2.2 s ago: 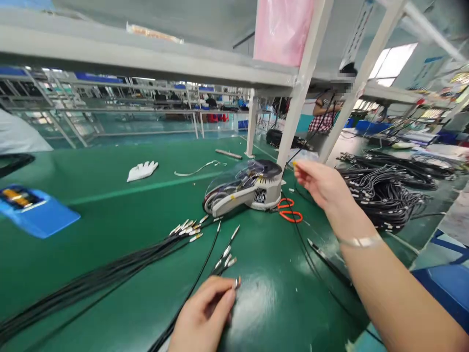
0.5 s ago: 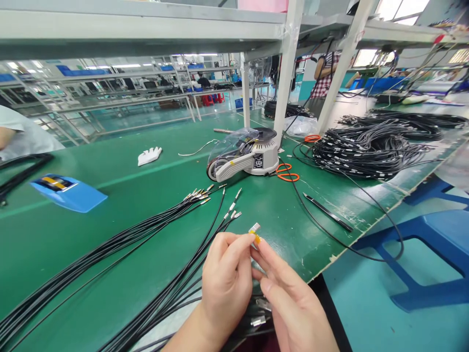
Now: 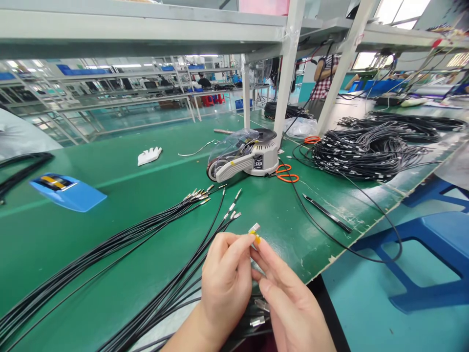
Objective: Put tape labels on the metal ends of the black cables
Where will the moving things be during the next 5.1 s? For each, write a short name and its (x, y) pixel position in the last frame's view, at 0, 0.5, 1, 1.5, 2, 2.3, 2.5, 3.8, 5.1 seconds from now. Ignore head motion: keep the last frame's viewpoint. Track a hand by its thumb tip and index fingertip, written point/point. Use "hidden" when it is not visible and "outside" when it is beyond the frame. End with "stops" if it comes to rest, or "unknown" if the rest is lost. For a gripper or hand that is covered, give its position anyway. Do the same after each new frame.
black cable with metal ends: (251, 232) (252, 231) (253, 230) (252, 236) (254, 233) (253, 234) (255, 234) (255, 256) (269, 253)
yellow tape label: (256, 239) (256, 239) (254, 237) (255, 235) (256, 234) (254, 234) (255, 235) (257, 253) (270, 252)
left hand: (244, 249)/(257, 240) (245, 247)/(256, 237) (243, 245)/(252, 229) (249, 246)/(254, 237) (249, 242)/(253, 241) (254, 238)/(251, 243) (255, 239)/(253, 248) (260, 255)/(254, 264) (271, 257)/(273, 266)
right hand: (266, 275)/(260, 246) (266, 276)/(260, 247) (266, 276)/(260, 249) (259, 231)/(258, 241) (260, 241)/(259, 247) (259, 240)/(258, 246) (259, 239)/(258, 246) (262, 250)/(261, 255) (277, 248)/(278, 256)

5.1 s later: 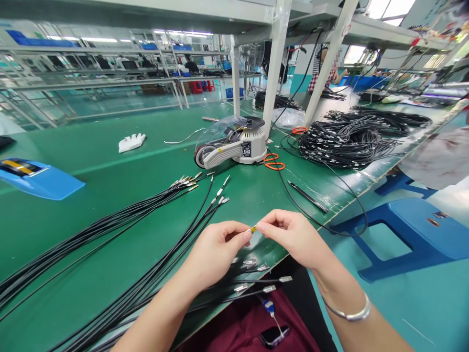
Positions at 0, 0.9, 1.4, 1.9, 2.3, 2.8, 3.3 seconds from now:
black cable with metal ends: (251, 231) (261, 234) (260, 236) (273, 281) (278, 284) stops
black cable with metal ends: hidden hidden hidden (222, 201) (222, 196) (225, 212) (231, 204)
yellow tape label: (253, 230) (263, 234) hidden hidden hidden hidden hidden
left hand: (253, 234)/(255, 242) (261, 237)/(266, 241) (259, 239)/(262, 251) (221, 210)/(226, 212) (219, 199)/(222, 202) (216, 217)/(221, 219) (230, 208)/(235, 204)
right hand: (258, 225)/(260, 233) (268, 233)/(267, 237) (266, 235)/(265, 240) (292, 278)/(296, 291) (283, 229)/(277, 232) (233, 204)/(235, 207) (232, 203)/(233, 208)

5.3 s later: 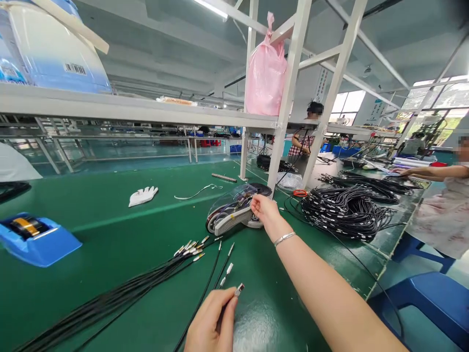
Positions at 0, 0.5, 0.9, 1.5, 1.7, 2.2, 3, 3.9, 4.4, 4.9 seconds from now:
yellow tape label: hidden (264, 307) (258, 307) (256, 302) (257, 301) (258, 299) (252, 299) (252, 302) (252, 299) (249, 298)
right hand: (255, 190)/(252, 192) (265, 313)/(264, 323) (260, 310)/(257, 320) (256, 309)/(259, 320) (256, 310)/(259, 321) (255, 310)/(258, 321) (255, 307)/(253, 315) (255, 308)/(251, 315) (253, 305)/(248, 305) (252, 303)/(253, 311)

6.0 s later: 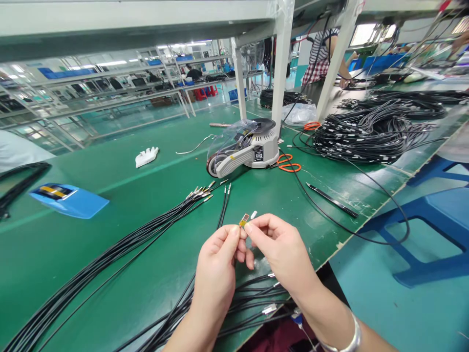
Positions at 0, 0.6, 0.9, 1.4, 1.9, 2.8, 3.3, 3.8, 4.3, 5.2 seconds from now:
black cable with metal ends: (243, 224) (248, 240) (251, 249) (272, 239) (269, 247) (285, 252) (291, 277) hidden hidden hidden
yellow tape label: (243, 224) (248, 240) (251, 248) (272, 239) (274, 244) hidden hidden hidden hidden hidden
left hand: (242, 227)/(247, 240) (248, 247)/(239, 270) (254, 253)/(249, 275) (270, 248)/(275, 244) (240, 242)/(245, 235) (285, 254)/(287, 271) (257, 239)/(261, 240) unknown
right hand: (246, 224)/(246, 233) (250, 240)/(251, 237) (256, 246)/(255, 247) (278, 239)/(278, 242) (281, 238)/(283, 245) (291, 249)/(291, 256) (308, 276)/(310, 284) (278, 130)/(268, 128) (265, 122)/(254, 123) (266, 218)/(264, 223)

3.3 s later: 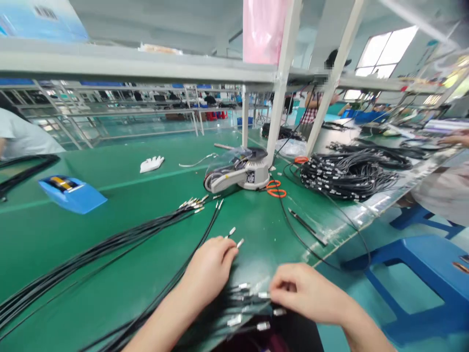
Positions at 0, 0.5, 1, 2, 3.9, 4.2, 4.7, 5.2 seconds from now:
yellow tape label: hidden hidden hidden hidden hidden (261, 175) (244, 249) (242, 248)
right hand: (276, 296)/(276, 305) (269, 164)/(262, 160) (260, 155)/(251, 154) (246, 235)/(245, 240) unknown

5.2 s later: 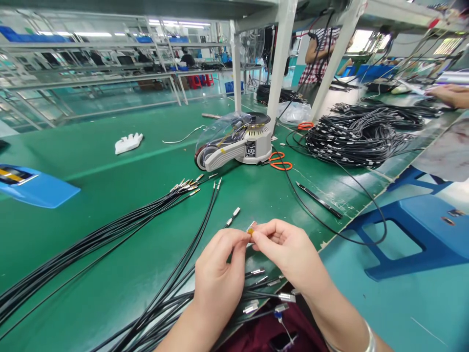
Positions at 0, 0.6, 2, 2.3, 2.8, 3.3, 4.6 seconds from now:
black cable with metal ends: (250, 231) (249, 229) (245, 227) (245, 227) (246, 229) (248, 230) (251, 249)
yellow tape label: (251, 232) (249, 230) (245, 227) (245, 228) (247, 228) (248, 230) (252, 245)
left hand: (243, 241)/(252, 242) (241, 241)/(252, 240) (245, 234)/(246, 238) (245, 232)/(245, 237) (247, 233)/(248, 243) (248, 235)/(251, 253) (250, 248)/(244, 278)
right hand: (251, 235)/(254, 240) (251, 235)/(254, 239) (251, 234)/(250, 236) (250, 232)/(250, 234) (248, 231)/(248, 233) (250, 233)/(252, 235) (255, 242)/(252, 229)

